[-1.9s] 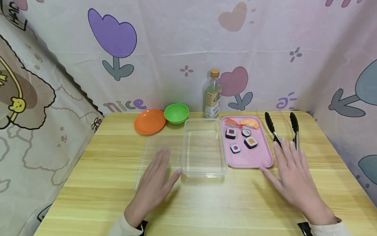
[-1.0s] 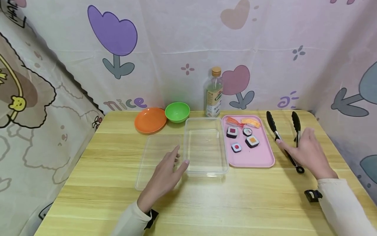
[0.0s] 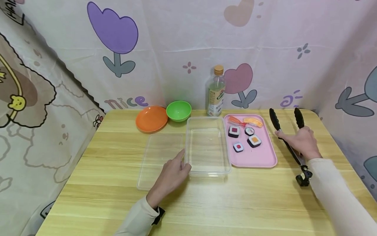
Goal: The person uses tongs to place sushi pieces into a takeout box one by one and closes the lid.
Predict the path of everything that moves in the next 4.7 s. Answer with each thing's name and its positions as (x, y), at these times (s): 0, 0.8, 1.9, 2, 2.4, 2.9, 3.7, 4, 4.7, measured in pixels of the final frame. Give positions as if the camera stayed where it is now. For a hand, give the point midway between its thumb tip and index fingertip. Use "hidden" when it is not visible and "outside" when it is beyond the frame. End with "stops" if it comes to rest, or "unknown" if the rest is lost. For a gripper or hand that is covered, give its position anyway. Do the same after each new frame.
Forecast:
black and steel tongs: (291, 139) (301, 141) (281, 156) (280, 156) (277, 156) (278, 155) (279, 141) (272, 135) (235, 130)
square sushi roll with orange center: (254, 141) (254, 141) (254, 141) (254, 141) (254, 141) (254, 141) (254, 128) (246, 122) (212, 122)
right hand: (286, 136) (295, 141) (276, 159) (275, 158) (272, 158) (271, 158) (273, 144) (265, 136) (228, 131)

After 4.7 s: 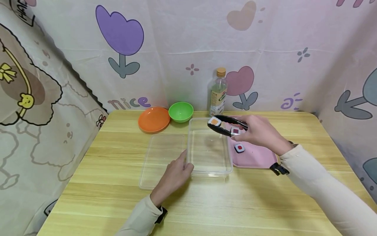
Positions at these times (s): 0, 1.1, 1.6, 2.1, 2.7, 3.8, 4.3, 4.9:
black and steel tongs: (238, 129) (217, 133) (217, 133) (227, 128) (268, 124) (273, 141) stops
square sushi roll with orange center: (214, 123) (197, 133) stops
right hand: (230, 131) (211, 140) (211, 138) (221, 132) (262, 131) (269, 148) (268, 149) (270, 145)

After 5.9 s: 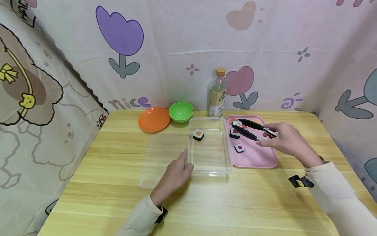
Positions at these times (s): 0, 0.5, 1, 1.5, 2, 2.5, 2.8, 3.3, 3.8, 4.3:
black and steel tongs: (263, 134) (245, 134) (233, 132) (229, 131) (227, 131) (228, 130) (232, 129) (254, 130) (265, 143) (265, 154)
small round sushi roll: (237, 125) (220, 126) (213, 129) (211, 131) (210, 133) (211, 136) stops
right hand: (258, 136) (242, 141) (231, 138) (228, 137) (227, 136) (228, 135) (229, 134) (249, 135) (262, 146) (260, 156)

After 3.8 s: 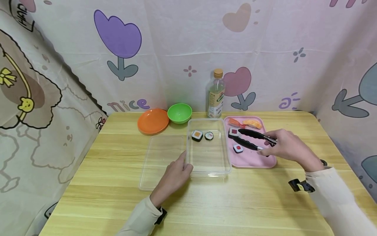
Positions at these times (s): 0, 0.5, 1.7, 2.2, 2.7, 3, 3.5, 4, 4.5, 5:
black and steel tongs: (263, 143) (263, 154) (263, 154) (267, 147) (259, 139) (248, 137) (231, 138) (219, 141) (214, 143) (214, 142)
small sushi roll with red center: (238, 149) (238, 149) (238, 147) (241, 138) (233, 131) (223, 131) (206, 136) (198, 141) (195, 146) (196, 149)
right hand: (260, 146) (258, 155) (258, 158) (262, 149) (254, 143) (245, 141) (226, 142) (217, 147) (212, 149) (210, 147)

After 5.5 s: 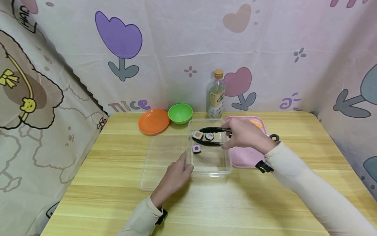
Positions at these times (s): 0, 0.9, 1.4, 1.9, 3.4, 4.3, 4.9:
black and steel tongs: (224, 138) (257, 137) (260, 138) (256, 140) (263, 134) (253, 134) (235, 140)
square sushi roll with magenta center: (234, 133) (234, 133) (234, 133) (234, 133) (240, 126) (228, 125) (210, 136)
right hand: (222, 144) (252, 141) (255, 139) (250, 144) (257, 135) (249, 136) (229, 142)

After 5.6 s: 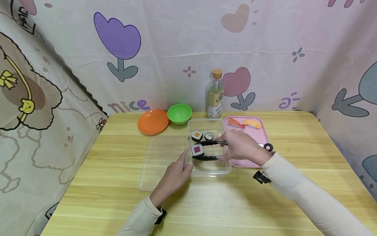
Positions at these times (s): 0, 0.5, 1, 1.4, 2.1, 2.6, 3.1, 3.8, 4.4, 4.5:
black and steel tongs: (220, 150) (217, 155) (216, 156) (216, 155) (233, 142) (259, 134) (274, 132) stops
square sushi roll with magenta center: (197, 151) (195, 157) (195, 159) stops
right hand: (215, 152) (211, 158) (210, 159) (212, 157) (228, 146) (253, 136) (269, 133) (270, 135) (268, 133) (268, 131)

